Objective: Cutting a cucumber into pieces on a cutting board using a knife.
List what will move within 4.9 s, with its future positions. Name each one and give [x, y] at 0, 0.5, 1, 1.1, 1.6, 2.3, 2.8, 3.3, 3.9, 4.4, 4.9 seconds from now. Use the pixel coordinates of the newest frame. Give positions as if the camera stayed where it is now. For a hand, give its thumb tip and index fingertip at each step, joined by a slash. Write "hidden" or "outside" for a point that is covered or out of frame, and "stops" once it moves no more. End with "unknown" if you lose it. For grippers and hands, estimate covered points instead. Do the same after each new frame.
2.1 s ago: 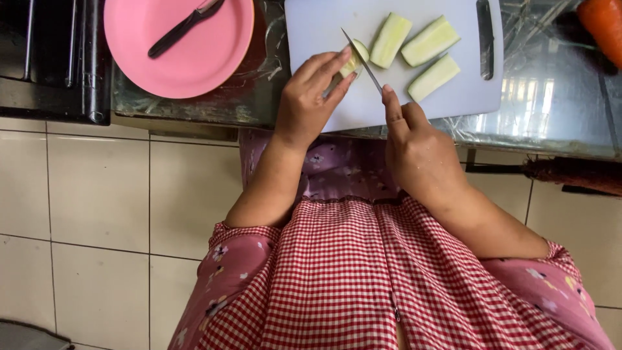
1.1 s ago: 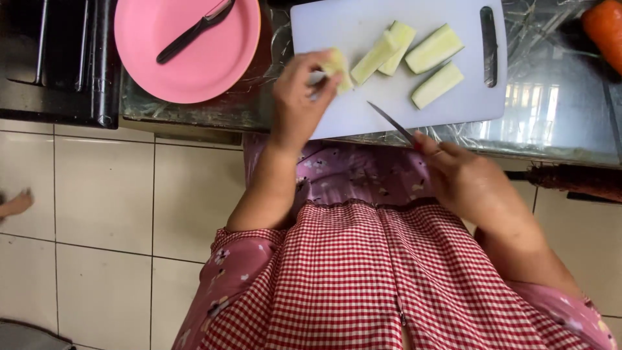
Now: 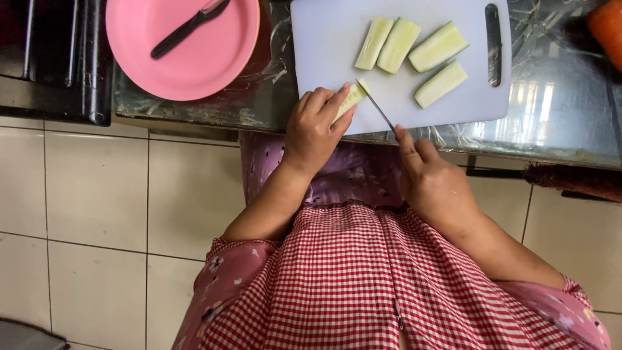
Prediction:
red-handled knife: [389, 122] [427, 124] [479, 94] [488, 90] [511, 74] [505, 75] [507, 73] [497, 73] [491, 95] [459, 114] [445, 111]
seedy cucumber core piece: [348, 100] [349, 94] [336, 112] [336, 112] [336, 112] [336, 112] [336, 112] [333, 108] [311, 27] stops
green-skinned cucumber slice: [374, 43] [374, 43] [374, 43] [374, 43] [374, 43] [374, 43] [374, 43] [374, 43] [381, 49] [353, 85] [346, 107]
whole green cucumber: hidden hidden hidden hidden outside outside outside [276, 17] stops
left hand: [352, 109]/[348, 84] [368, 106]/[351, 73] [399, 315]/[435, 282] outside/[446, 318] [357, 12]/outside outside outside [333, 122]/[323, 108] [384, 96]/[371, 41] [338, 88]/[339, 73] [349, 121]/[343, 85]
right hand: [400, 168]/[398, 127] [451, 164]/[441, 134] [489, 132]/[487, 109] [496, 128]/[495, 106] [502, 118]/[516, 86] [501, 113]/[516, 77] [504, 113]/[518, 79] [497, 112]/[508, 81] [496, 132]/[505, 98] [479, 147]/[475, 118] [470, 148]/[462, 114]

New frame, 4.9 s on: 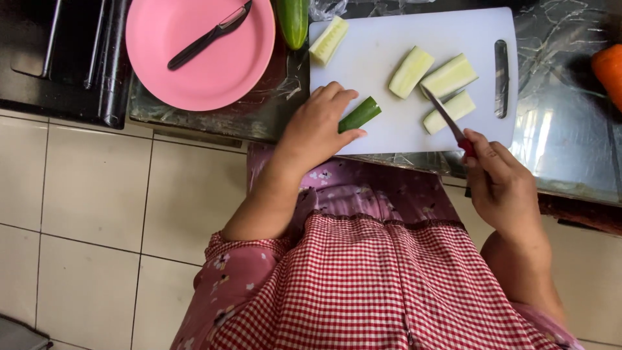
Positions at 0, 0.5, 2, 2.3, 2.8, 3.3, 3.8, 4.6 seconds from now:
red-handled knife: [452, 124] [436, 125] [413, 132] [392, 127] [390, 125] [390, 127] [391, 133] [420, 131]
green-skinned cucumber slice: [360, 115] [361, 106] [364, 104] stops
left hand: [358, 129]/[355, 94] [373, 127]/[334, 79] [369, 130]/[359, 93] [371, 131]/[363, 98] [373, 131]/[364, 99] [373, 131]/[364, 99] [372, 130]/[363, 98] [346, 107]/[361, 86]
right hand: [475, 162]/[468, 128] [461, 161]/[451, 131] [429, 177]/[423, 136] [408, 173]/[405, 134] [410, 176]/[405, 136] [412, 180]/[406, 136] [415, 190]/[405, 145] [438, 173]/[429, 140]

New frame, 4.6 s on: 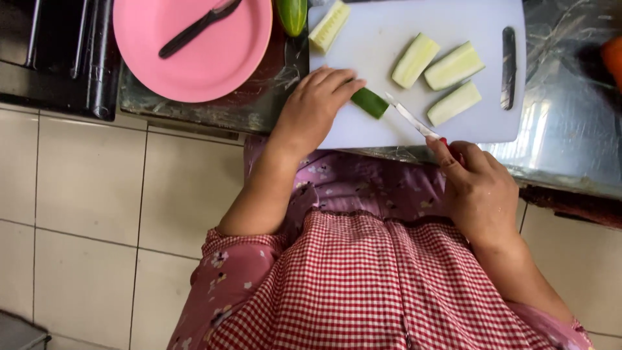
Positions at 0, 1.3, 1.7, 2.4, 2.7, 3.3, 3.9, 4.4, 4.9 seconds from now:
red-handled knife: [422, 127] [465, 121] [569, 240] [516, 151] [445, 110] [400, 118] [381, 123] [370, 127] [371, 129]
green-skinned cucumber slice: [367, 100] [352, 97] [363, 82] [359, 104] [351, 95] [352, 102] [354, 110] stops
left hand: [344, 103]/[360, 81] [373, 122]/[376, 83] [359, 95]/[359, 52] [354, 128]/[358, 60] [372, 128]/[348, 66] [371, 128]/[345, 71] [369, 137]/[346, 85] [366, 135]/[339, 86] [365, 136]/[345, 87]
right hand: [440, 171]/[431, 137] [470, 155]/[474, 129] [543, 208]/[520, 245] [506, 212]/[482, 207] [435, 155]/[430, 145] [414, 158]/[415, 120] [403, 170]/[400, 127] [394, 178]/[389, 135] [395, 179]/[388, 136]

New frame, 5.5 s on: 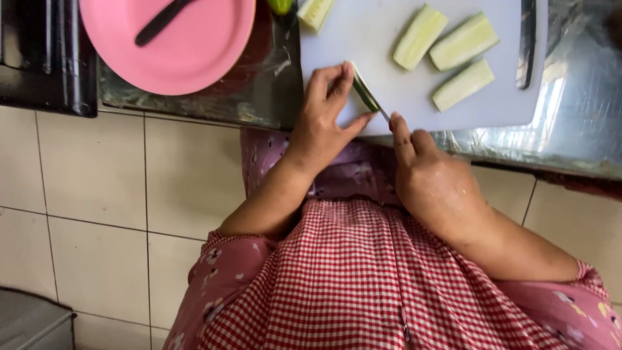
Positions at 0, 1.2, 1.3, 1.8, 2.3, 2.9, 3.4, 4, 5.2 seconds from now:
red-handled knife: [382, 111] [385, 121] [387, 123] [399, 136] [426, 110] [389, 82] [417, 102] [391, 89] [431, 134]
green-skinned cucumber slice: [363, 89] [360, 92] [359, 91] [351, 89] [282, 66] stops
pale cucumber flesh slice: hidden hidden hidden [363, 80] [372, 75] stops
left hand: [370, 114]/[351, 60] [366, 115]/[349, 59] [365, 115]/[348, 59] [361, 112]/[337, 55] [361, 86]/[357, 47] [380, 96]/[363, 58] [381, 95]/[363, 54] [381, 95]/[362, 56] [380, 100]/[360, 58]
right hand: [408, 164]/[398, 114] [417, 175]/[406, 125] [418, 178]/[408, 129] [433, 189]/[423, 147] [445, 151]/[445, 115] [414, 144]/[406, 90] [438, 167]/[435, 112] [418, 160]/[414, 105] [457, 188]/[446, 139]

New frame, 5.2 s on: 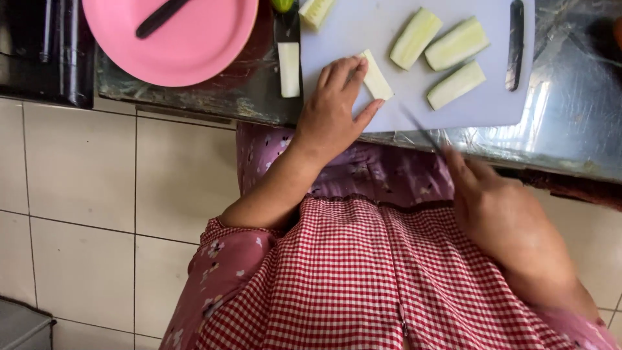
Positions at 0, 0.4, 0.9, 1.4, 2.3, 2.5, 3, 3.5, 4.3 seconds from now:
red-handled knife: [428, 136] [388, 88] [394, 102] [387, 87] [421, 143] [408, 100] [381, 90] [404, 128] [381, 93]
right hand: [451, 187]/[441, 140] [408, 143]/[403, 98] [422, 166]/[414, 113] [408, 144]/[407, 97] [448, 194]/[436, 144] [428, 162]/[422, 116] [402, 147]/[396, 99] [431, 187]/[423, 138] [401, 148]/[395, 100]

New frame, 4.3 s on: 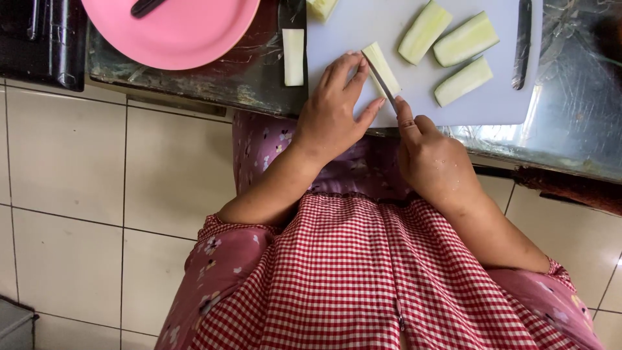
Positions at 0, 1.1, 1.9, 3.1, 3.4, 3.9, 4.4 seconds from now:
red-handled knife: [387, 90] [422, 120] [450, 118] [444, 115] [436, 115] [440, 118] [433, 103]
green-skinned cucumber slice: [294, 56] [294, 56] [294, 56] [294, 56] [294, 56] [332, 64] [371, 72]
pale cucumber flesh slice: [382, 69] [382, 63] [388, 93] [213, 22] stops
thin cucumber strip: hidden [370, 77] hidden hidden hidden [209, 21] [209, 21]
left hand: [380, 101]/[365, 64] [362, 77]/[358, 53] [372, 87]/[380, 74] [311, 66]/[319, 59] [214, 24]/[222, 5] [314, 57]/[314, 33] [366, 99]/[360, 61]
right hand: [404, 146]/[401, 98] [447, 159]/[436, 137] [469, 153]/[464, 124] [462, 150]/[457, 121] [455, 151]/[449, 125] [457, 154]/[452, 123] [443, 147]/[442, 106]

